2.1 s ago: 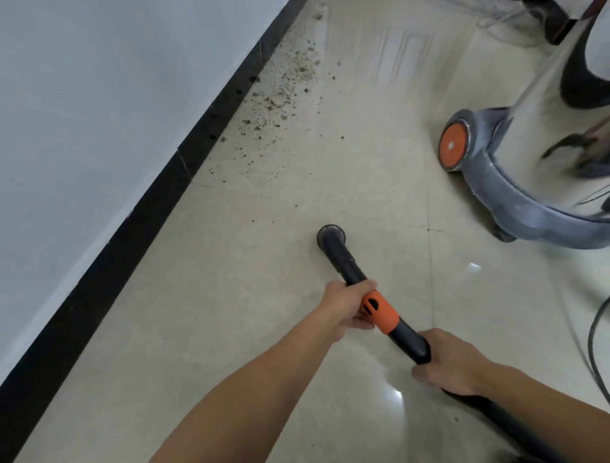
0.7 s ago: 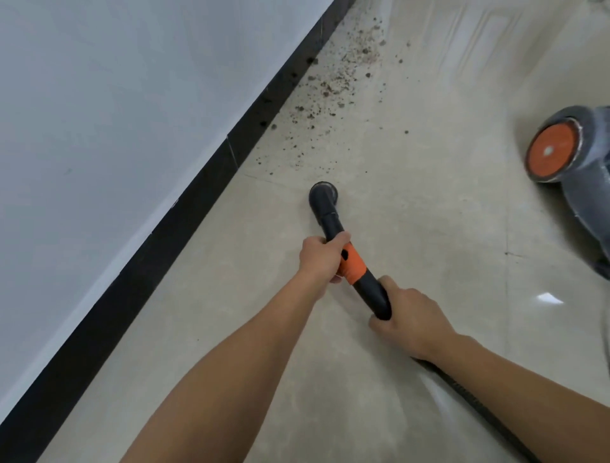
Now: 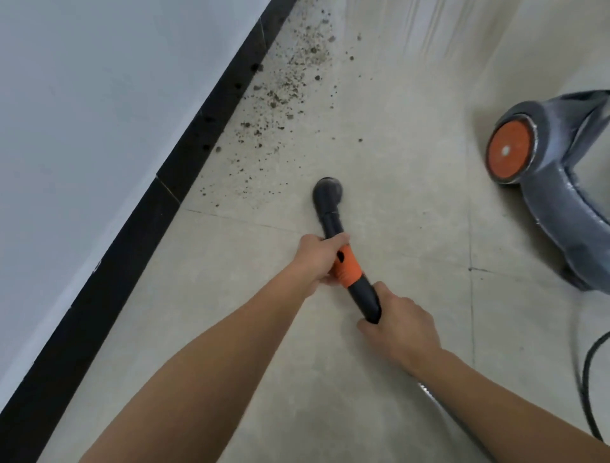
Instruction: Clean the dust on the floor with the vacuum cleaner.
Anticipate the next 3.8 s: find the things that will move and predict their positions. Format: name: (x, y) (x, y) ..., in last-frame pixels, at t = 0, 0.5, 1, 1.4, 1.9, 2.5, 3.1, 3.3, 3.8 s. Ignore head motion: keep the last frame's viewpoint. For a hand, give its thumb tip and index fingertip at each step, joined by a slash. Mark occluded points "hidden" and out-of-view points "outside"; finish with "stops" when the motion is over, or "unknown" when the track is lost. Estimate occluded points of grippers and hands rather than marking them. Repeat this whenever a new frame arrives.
black and orange vacuum hose handle with brush nozzle: (347, 266) (348, 232) (279, 301) (337, 220) (371, 183) (330, 177) (372, 147) (373, 159) (329, 195)
left hand: (349, 237)/(341, 249) (353, 207)/(344, 219) (275, 274)/(271, 295) (337, 192)/(327, 207) (372, 158)/(358, 171) (331, 154)/(323, 164) (336, 242)/(351, 264) (367, 281)/(367, 286) (376, 313)/(363, 296)
right hand: (363, 317)/(373, 302) (370, 278)/(373, 266) (316, 339)/(317, 324) (352, 258)/(355, 249) (383, 222)/(388, 215) (345, 218)/(352, 211) (354, 180)/(357, 181) (355, 199)/(361, 196) (327, 236)/(332, 234)

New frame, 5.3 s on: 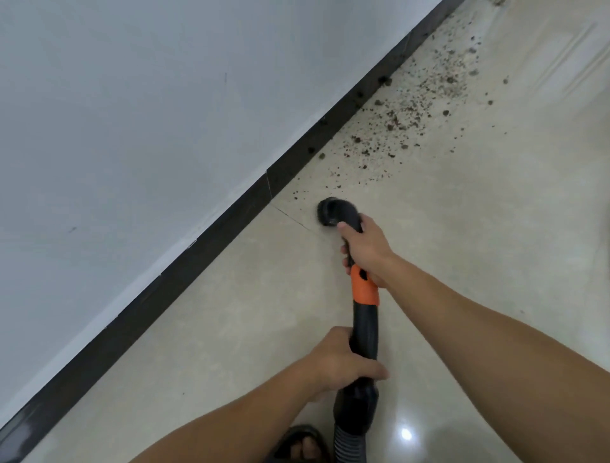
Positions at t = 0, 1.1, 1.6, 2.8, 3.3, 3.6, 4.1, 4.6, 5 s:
black and orange vacuum hose handle with brush nozzle: (364, 288) (411, 271) (436, 376) (369, 281) (343, 221) (341, 214) (409, 241) (338, 242) (342, 220)
left hand: (389, 373)/(374, 357) (419, 358)/(411, 352) (348, 251)/(348, 276) (366, 224)/(361, 220) (342, 175)/(335, 174) (344, 166)/(338, 170) (424, 217)/(408, 219) (335, 210)/(326, 214) (347, 190)/(335, 198)
right hand: (341, 224)/(346, 220) (355, 218)/(365, 207) (381, 297)/(392, 266) (395, 354)/(399, 346) (367, 264)/(372, 258) (361, 255)/(366, 251) (405, 293)/(412, 289) (367, 287)/(370, 278) (364, 263)/(367, 255)

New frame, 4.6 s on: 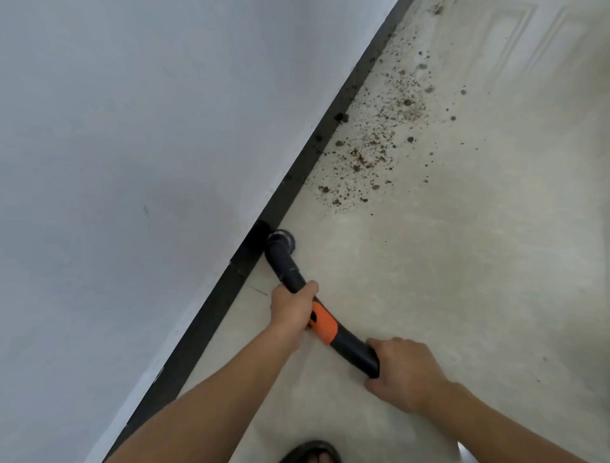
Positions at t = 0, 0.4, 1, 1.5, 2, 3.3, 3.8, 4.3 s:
black and orange vacuum hose handle with brush nozzle: (323, 323) (323, 294) (311, 298) (336, 281) (354, 220) (415, 251) (404, 287) (404, 331)
left hand: (313, 285)/(305, 289) (322, 258)/(312, 265) (313, 264)/(306, 270) (342, 247)/(331, 258) (362, 190)/(345, 200) (428, 221)/(416, 228) (416, 254)/(405, 261) (411, 295)/(397, 301)
right hand: (366, 374)/(367, 362) (356, 343)/(359, 332) (340, 347)/(342, 330) (361, 334)/(366, 324) (377, 267)/(380, 258) (430, 300)/(436, 292) (417, 338)/(422, 324) (434, 388)/(440, 377)

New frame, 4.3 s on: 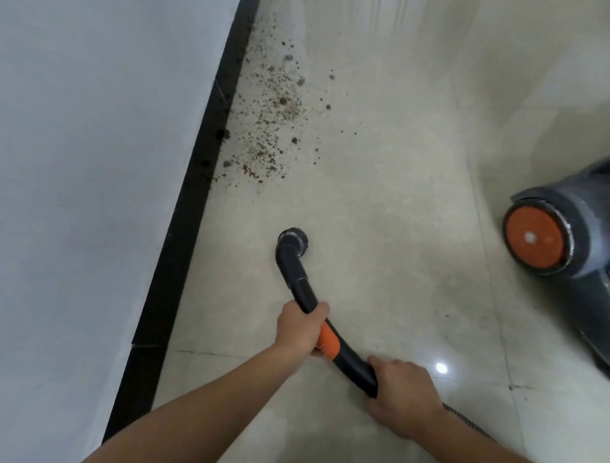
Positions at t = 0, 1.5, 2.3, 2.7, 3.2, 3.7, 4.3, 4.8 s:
black and orange vacuum hose handle with brush nozzle: (327, 341) (256, 191) (245, 254) (261, 256) (317, 229) (285, 223) (312, 180) (360, 179)
left hand: (325, 304)/(317, 311) (254, 170)/(249, 187) (241, 235)/(242, 244) (261, 234)/(261, 245) (320, 207)/(313, 221) (285, 202)/(283, 214) (312, 159)/(305, 172) (366, 155)/(354, 171)
right hand: (362, 386)/(367, 371) (292, 217)/(292, 208) (278, 290)/(280, 278) (295, 297)/(300, 284) (337, 280)/(344, 268) (313, 267)/(318, 257) (336, 221)/(340, 213) (376, 226)/(382, 218)

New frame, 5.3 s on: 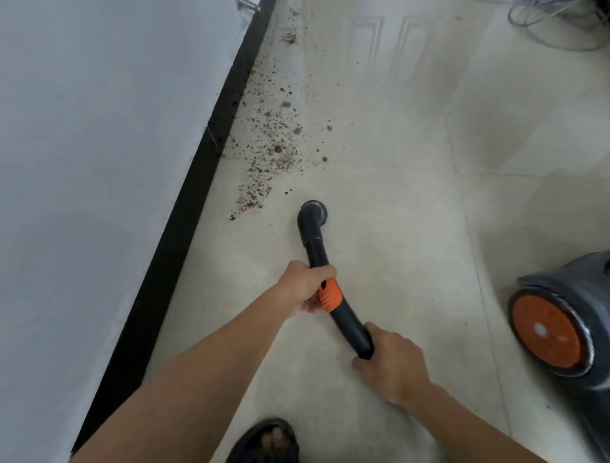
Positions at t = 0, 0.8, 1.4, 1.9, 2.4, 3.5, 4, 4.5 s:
black and orange vacuum hose handle with brush nozzle: (330, 295) (290, 362) (284, 392) (332, 427) (260, 299) (252, 242) (253, 233) (288, 264)
left hand: (336, 274)/(326, 281) (291, 341)/(284, 350) (282, 358)/(276, 369) (324, 382)/(310, 382) (255, 266)/(250, 276) (254, 222)/(244, 228) (260, 215)/(251, 221) (293, 242)/(286, 248)
right hand: (355, 356)/(362, 342) (337, 413)/(336, 391) (325, 460)/(339, 426) outside (301, 343)/(307, 332) (281, 287)/(287, 275) (267, 275)/(278, 261) (304, 313)/(313, 294)

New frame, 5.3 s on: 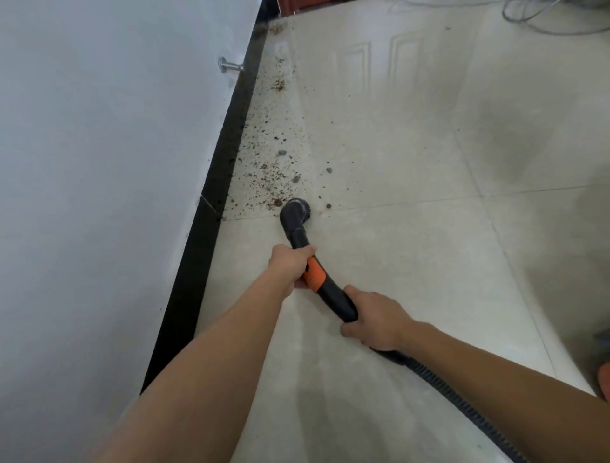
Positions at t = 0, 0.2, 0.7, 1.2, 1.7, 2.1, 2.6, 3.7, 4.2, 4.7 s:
black and orange vacuum hose handle with brush nozzle: (314, 273) (330, 290) (365, 231) (347, 259) (351, 194) (347, 240) (330, 211) (312, 255) (326, 255) (315, 221)
left hand: (316, 247)/(304, 255) (334, 267)/(321, 273) (369, 208)/(352, 214) (348, 238)/(337, 247) (353, 176)/(342, 189) (348, 221)/(337, 234) (329, 191)/(318, 205) (306, 233)/(301, 241) (322, 233)/(314, 243) (306, 200)/(296, 212)
right hand: (339, 329)/(345, 308) (359, 350)/(365, 328) (383, 274)/(392, 263) (372, 298)/(376, 283) (369, 232)/(375, 222) (374, 282)/(379, 266) (351, 248)/(356, 237) (341, 284)/(343, 270) (355, 291)/(358, 277) (342, 248)/(343, 237)

